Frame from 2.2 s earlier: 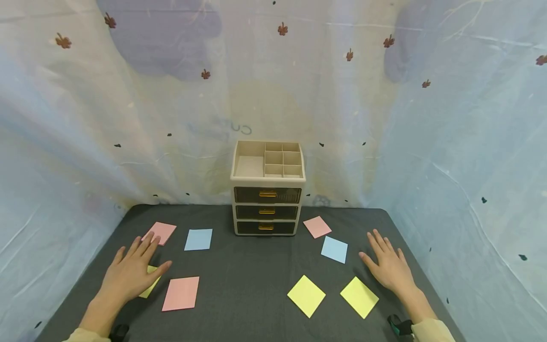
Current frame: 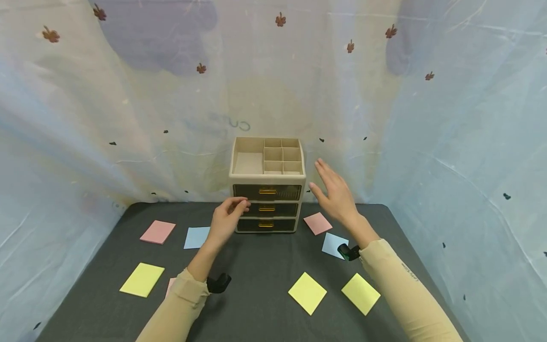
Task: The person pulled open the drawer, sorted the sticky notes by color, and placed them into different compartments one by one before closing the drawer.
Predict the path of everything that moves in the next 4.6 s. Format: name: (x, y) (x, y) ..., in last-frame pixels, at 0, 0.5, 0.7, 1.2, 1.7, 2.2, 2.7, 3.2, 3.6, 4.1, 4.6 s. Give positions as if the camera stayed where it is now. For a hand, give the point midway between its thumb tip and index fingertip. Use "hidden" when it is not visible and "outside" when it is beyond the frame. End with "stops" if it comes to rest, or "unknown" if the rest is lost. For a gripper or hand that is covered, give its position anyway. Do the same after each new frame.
translucent drawer with gold handle: (267, 193) (267, 193) (267, 193) (269, 192) (269, 192) (268, 194) (268, 197) (268, 202) (268, 207) (268, 213) (268, 216)
left hand: (243, 201) (260, 195) (262, 194) (264, 192) (264, 193) (265, 195) (265, 200) (265, 209) (266, 217) (267, 226) (267, 232)
right hand: (309, 173) (300, 165) (298, 163) stops

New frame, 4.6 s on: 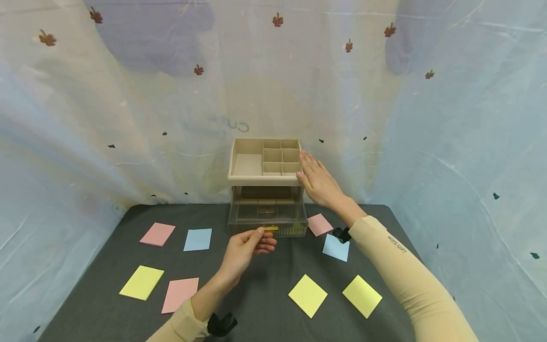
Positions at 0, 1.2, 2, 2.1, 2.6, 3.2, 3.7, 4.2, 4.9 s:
left hand: (266, 233) (251, 247) (198, 267) (192, 267) (172, 278) (172, 294) (173, 296) (172, 296) (169, 285)

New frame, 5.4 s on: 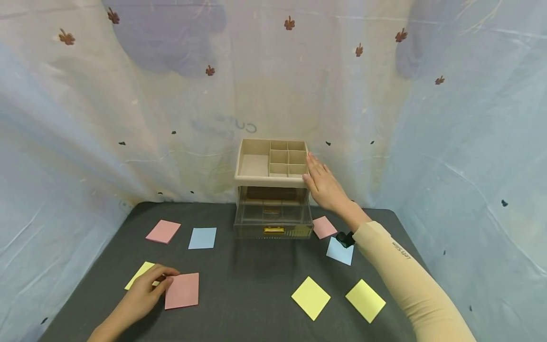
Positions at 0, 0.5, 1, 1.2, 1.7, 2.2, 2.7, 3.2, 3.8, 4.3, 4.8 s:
pink sticky note pad: (182, 291) (183, 282) (188, 258) (191, 244) (199, 219) (221, 201) (245, 194) (267, 196) (287, 207) (292, 212) (292, 218)
left hand: (171, 279) (171, 270) (172, 247) (173, 236) (177, 211) (200, 193) (226, 184) (253, 184) (278, 193) (284, 199) (284, 204)

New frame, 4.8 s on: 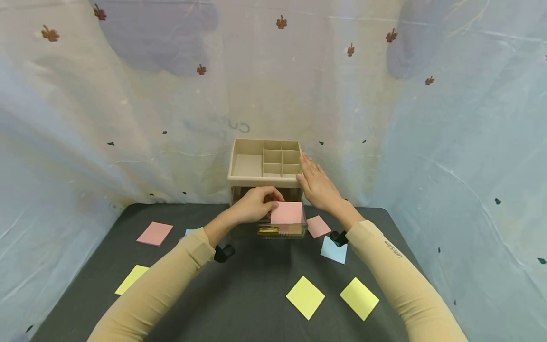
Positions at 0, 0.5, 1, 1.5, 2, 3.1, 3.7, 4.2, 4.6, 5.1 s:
left hand: (277, 204) (276, 208) (276, 214) (275, 217) (275, 214) (260, 193) (220, 189) (184, 200) (164, 208) (147, 221)

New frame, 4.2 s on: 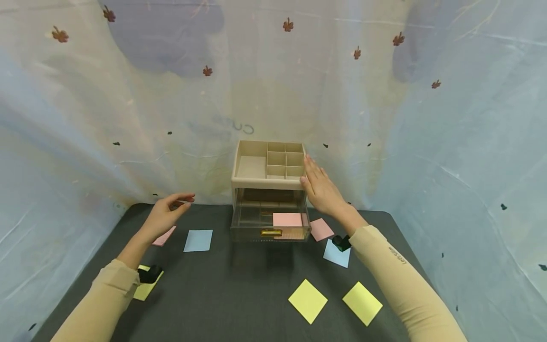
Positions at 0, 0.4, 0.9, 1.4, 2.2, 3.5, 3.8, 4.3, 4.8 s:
pink sticky note pad: (163, 237) (163, 237) (163, 237) (159, 233) (159, 236) (151, 242) (155, 240) (168, 226) (182, 210)
left hand: (188, 200) (168, 208) (150, 221) (150, 228) (151, 232) (147, 230) (149, 227) (159, 215) (169, 201)

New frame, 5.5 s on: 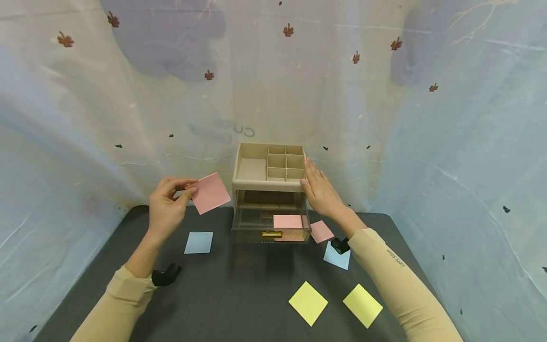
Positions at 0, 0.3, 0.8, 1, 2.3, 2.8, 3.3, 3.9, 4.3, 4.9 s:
pink sticky note pad: (209, 193) (225, 191) (253, 202) (261, 210) (259, 223) stops
left hand: (193, 186) (208, 184) (242, 191) (252, 199) (255, 215) (254, 216) (255, 218) (256, 218) (259, 207) (240, 171)

